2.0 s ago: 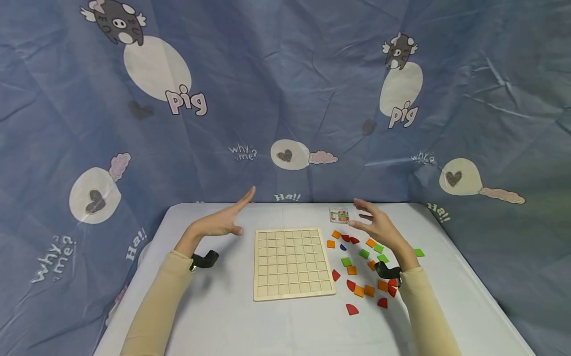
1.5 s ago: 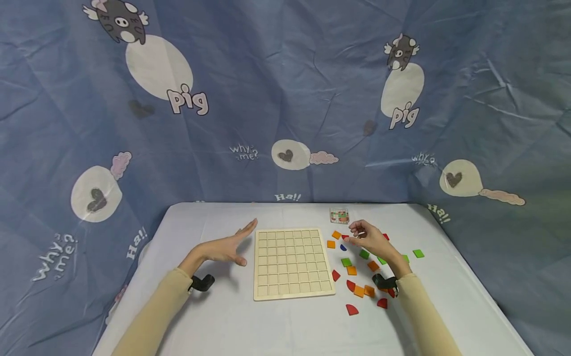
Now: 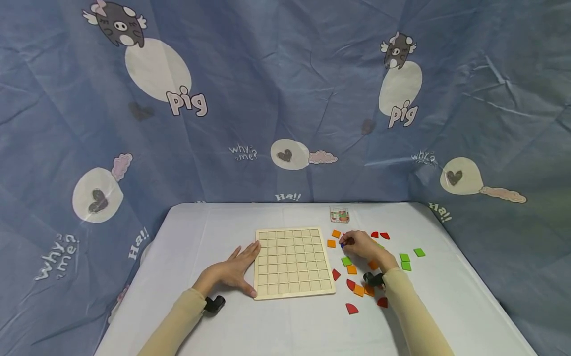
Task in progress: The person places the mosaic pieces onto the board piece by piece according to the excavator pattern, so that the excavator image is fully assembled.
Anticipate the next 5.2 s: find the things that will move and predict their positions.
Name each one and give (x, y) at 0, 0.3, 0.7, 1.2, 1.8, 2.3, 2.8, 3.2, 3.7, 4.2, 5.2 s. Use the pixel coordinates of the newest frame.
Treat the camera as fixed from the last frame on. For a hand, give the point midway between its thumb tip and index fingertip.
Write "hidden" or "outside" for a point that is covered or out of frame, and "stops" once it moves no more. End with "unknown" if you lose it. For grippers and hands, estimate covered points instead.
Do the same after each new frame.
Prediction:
blue semicircle mosaic piece: (344, 246) (343, 247) (344, 246) (345, 248) (346, 250) (345, 249) (345, 248) (333, 243) (321, 243) (320, 244) (320, 248)
right hand: (336, 247) (337, 248) (337, 249) (339, 250) (342, 249) (338, 250) (336, 251) (326, 246) (313, 246) stops

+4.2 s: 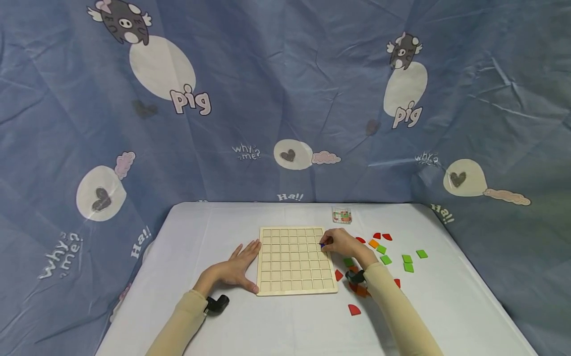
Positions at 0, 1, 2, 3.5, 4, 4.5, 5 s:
orange square mosaic piece: hidden hidden hidden (333, 244) (330, 246) (325, 253) (322, 254)
right hand: (315, 247) (317, 244) (314, 247) (327, 246) (325, 247) (318, 255) (315, 256)

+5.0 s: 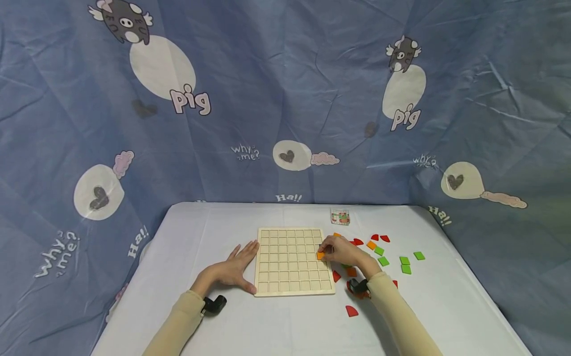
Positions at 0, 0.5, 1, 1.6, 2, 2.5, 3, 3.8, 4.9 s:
green square mosaic piece: (346, 264) (346, 264) (346, 264) (345, 263) (344, 261) (335, 252) (313, 246) stops
right hand: (314, 257) (314, 257) (330, 252) (339, 264) (337, 263) (328, 254) (306, 247) (303, 249) (337, 247)

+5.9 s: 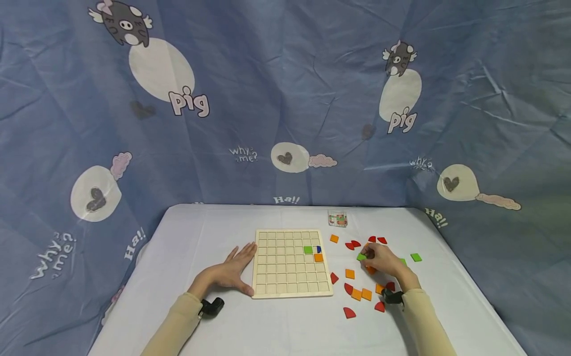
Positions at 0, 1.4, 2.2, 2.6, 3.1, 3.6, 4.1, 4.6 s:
green square mosaic piece: (361, 257) (309, 257) stops
right hand: (355, 258) (303, 257) (303, 259) (314, 254) (355, 254) (371, 254) (369, 254) (362, 253)

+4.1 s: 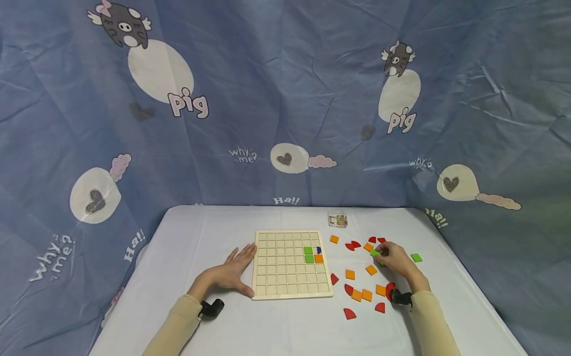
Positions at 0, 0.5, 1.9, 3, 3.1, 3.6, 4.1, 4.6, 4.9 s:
green square mosaic piece: (375, 253) (369, 253) (300, 258) stops
green square mosaic piece: (381, 263) (381, 263) (381, 263) hidden hidden (382, 261) (372, 257) (320, 252) (298, 255)
right hand: (369, 255) (362, 253) (293, 260) (357, 252) (364, 255) (376, 262) (363, 258) (314, 254) (291, 256)

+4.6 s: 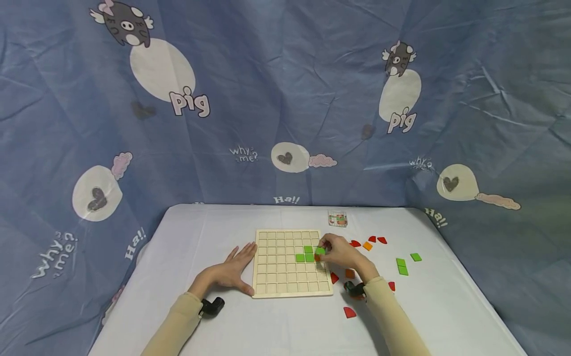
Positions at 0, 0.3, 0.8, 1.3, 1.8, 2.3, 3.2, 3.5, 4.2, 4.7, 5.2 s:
green square mosaic piece: (320, 251) (298, 254) (290, 257) stops
green square mosaic piece: (416, 257) (416, 257) (416, 257) (416, 257) (416, 257) (416, 257) (416, 257) (416, 257) (415, 257) (415, 257) (371, 243)
right hand: (314, 253) (292, 255) (284, 259) (284, 260) (284, 259) (284, 259) (285, 259) (301, 251) (405, 252) (411, 258) (364, 244)

